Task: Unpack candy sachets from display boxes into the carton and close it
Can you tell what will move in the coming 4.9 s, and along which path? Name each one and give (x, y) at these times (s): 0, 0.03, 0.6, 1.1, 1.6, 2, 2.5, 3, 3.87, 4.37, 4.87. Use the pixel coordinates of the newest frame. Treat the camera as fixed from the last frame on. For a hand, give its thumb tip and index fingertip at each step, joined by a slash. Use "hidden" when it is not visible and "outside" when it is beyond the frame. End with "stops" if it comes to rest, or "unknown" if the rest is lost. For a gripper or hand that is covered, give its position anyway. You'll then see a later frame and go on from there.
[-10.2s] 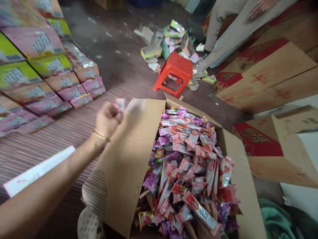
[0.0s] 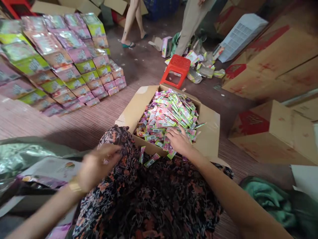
pile of green and pink candy sachets: (168, 119) (168, 119) (166, 118) (169, 117) (166, 118) (164, 121) (168, 120) (162, 124) (163, 122) (162, 124) (166, 121)
left hand: (121, 151)/(120, 147) (129, 154)/(130, 148) (147, 154)/(149, 151) (155, 120)/(150, 110) (181, 111)/(179, 103) (173, 115)/(171, 106) (179, 100)/(176, 92) (172, 102)/(171, 99) (178, 103)/(176, 99) (172, 89)/(171, 90) (168, 97)/(168, 94)
right hand: (172, 138)/(166, 136) (172, 140)/(168, 137) (162, 143)/(170, 138) (167, 139)/(169, 131) (169, 123)/(180, 114) (164, 126)/(174, 116) (184, 116)/(185, 114) (175, 117)/(181, 112) (179, 116)/(186, 111) (185, 119)/(188, 111) (168, 120)/(174, 111)

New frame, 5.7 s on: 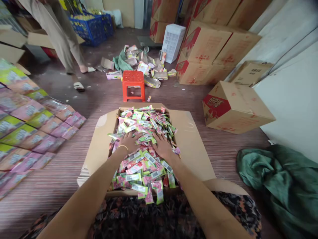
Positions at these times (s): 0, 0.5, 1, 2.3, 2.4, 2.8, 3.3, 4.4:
left hand: (141, 145)/(141, 134) (143, 194)/(153, 177) (152, 173)/(157, 163) (124, 138)/(123, 133) (125, 142)/(123, 136) (132, 113)/(131, 110) (136, 115)/(138, 116) (128, 179)/(129, 168)
right hand: (153, 143)/(154, 133) (151, 198)/(151, 173) (160, 170)/(155, 161) (155, 114)/(159, 108) (152, 112)/(158, 106) (142, 123)/(147, 117) (144, 120)/(146, 117) (180, 170)/(178, 168)

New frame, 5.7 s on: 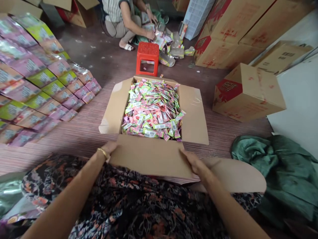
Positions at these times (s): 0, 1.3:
large brown cardboard carton: (153, 123) (147, 112)
right hand: (180, 147)/(178, 152) (155, 124)/(157, 114)

